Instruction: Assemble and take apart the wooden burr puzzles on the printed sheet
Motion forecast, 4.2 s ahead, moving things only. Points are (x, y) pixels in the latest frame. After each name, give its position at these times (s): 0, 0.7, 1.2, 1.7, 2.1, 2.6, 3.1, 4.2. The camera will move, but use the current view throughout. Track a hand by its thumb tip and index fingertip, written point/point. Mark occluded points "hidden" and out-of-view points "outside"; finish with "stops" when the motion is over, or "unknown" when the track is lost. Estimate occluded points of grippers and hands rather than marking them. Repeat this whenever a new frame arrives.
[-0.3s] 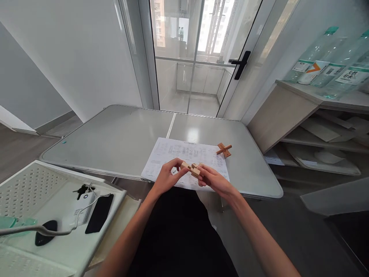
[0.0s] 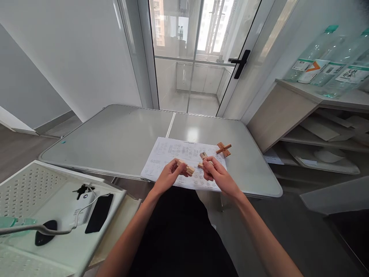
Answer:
light wooden notched puzzle piece: (189, 171) (187, 168) (187, 168) (187, 170) (188, 170) (189, 170) (189, 173) (189, 180)
light wooden notched puzzle piece: (204, 156) (195, 173) (194, 171) (194, 173) (195, 174) (195, 173) (192, 177) (190, 173)
left hand: (187, 163)/(185, 168) (192, 167)/(196, 169) (198, 177)/(196, 162) (198, 179)/(193, 163) (198, 181)/(195, 168) (196, 183)/(194, 168) (197, 187)/(196, 171) (195, 189)/(190, 170)
right hand: (203, 161)/(205, 167) (196, 171)/(193, 169) (194, 173)/(192, 173) (194, 175)/(200, 182) (195, 175)/(200, 182) (196, 174)/(201, 182) (197, 172)/(201, 185) (200, 170)/(201, 175)

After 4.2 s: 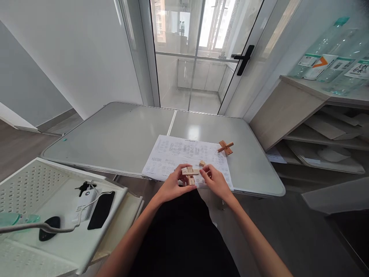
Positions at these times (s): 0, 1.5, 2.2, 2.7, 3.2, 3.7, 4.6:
light wooden notched puzzle piece: (190, 178) (186, 172) (187, 173) (188, 174) (188, 174) (190, 176) (189, 171)
light wooden notched puzzle piece: (191, 172) (185, 165) stops
light wooden notched puzzle piece: (204, 164) (204, 165) (202, 163) (202, 168) (199, 169) (196, 169) (191, 171)
left hand: (197, 187)/(192, 168) (191, 177)/(187, 163) (194, 179)/(189, 163) (194, 180)/(190, 165) (194, 181)/(190, 165) (197, 183)/(193, 167) (197, 180)/(192, 163)
right hand: (201, 168)/(202, 173) (201, 165)/(200, 164) (200, 166)/(198, 167) (198, 169)/(196, 168) (197, 169)/(195, 170) (196, 168)/(194, 171) (194, 171)/(195, 172)

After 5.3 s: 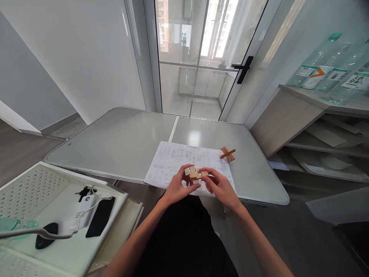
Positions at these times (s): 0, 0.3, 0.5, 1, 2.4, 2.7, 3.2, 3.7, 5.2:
right hand: (202, 176)/(199, 173) (203, 178)/(195, 174) (202, 179)/(197, 174) (203, 179)/(200, 175) (206, 176)/(204, 175) (205, 177)/(202, 178) (205, 178)/(201, 181) (202, 178)/(200, 183) (204, 181)/(202, 186)

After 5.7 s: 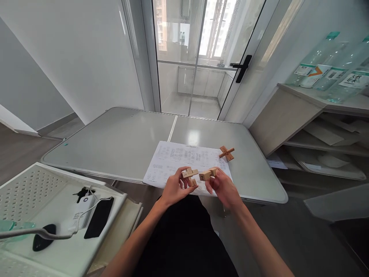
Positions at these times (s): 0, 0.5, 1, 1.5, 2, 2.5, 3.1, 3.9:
light wooden notched puzzle piece: (192, 181) (192, 180) (193, 180) (191, 179) (191, 179) (191, 179) (195, 183) (197, 187)
light wooden notched puzzle piece: (206, 175) (212, 176) (207, 177) (200, 176) (207, 178) (206, 174) (204, 188) (201, 183)
left hand: (198, 187)/(191, 170) (199, 187)/(192, 169) (199, 188)/(192, 169) (199, 186)/(191, 168) (198, 185)/(190, 167) (198, 185)/(191, 167) (202, 192)/(195, 172) (202, 195)/(198, 175)
right hand: (214, 171)/(209, 179) (217, 167)/(215, 173) (214, 170)/(212, 172) (208, 177)/(204, 172) (212, 172)/(206, 174) (207, 178)/(201, 172) (207, 178)/(206, 186) (206, 186)/(199, 180)

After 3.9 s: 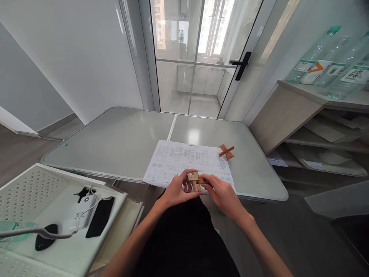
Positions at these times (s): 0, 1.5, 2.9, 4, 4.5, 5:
light wooden notched puzzle piece: (196, 185) (198, 185) (228, 164) stops
light wooden notched puzzle piece: (193, 177) (195, 183) (231, 163) stops
light wooden notched puzzle piece: (201, 182) (200, 184) (228, 164) stops
left hand: (201, 194)/(197, 173) (203, 197)/(201, 172) (158, 161)/(156, 153) (156, 161)/(156, 155) (156, 161)/(157, 157) (157, 162)/(157, 158)
right hand: (204, 184)/(198, 179) (204, 178)/(207, 192) (213, 164)/(209, 170) (210, 166)/(208, 171) stops

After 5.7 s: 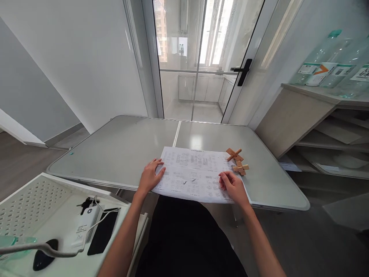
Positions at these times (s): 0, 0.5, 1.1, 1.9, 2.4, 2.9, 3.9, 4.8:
right hand: (221, 173)/(219, 177) (221, 173)/(219, 178) (221, 174)/(219, 178) (220, 174)/(219, 178) (220, 174)/(219, 178) (220, 174)/(219, 179) (224, 162)/(224, 163) (221, 155)/(223, 146)

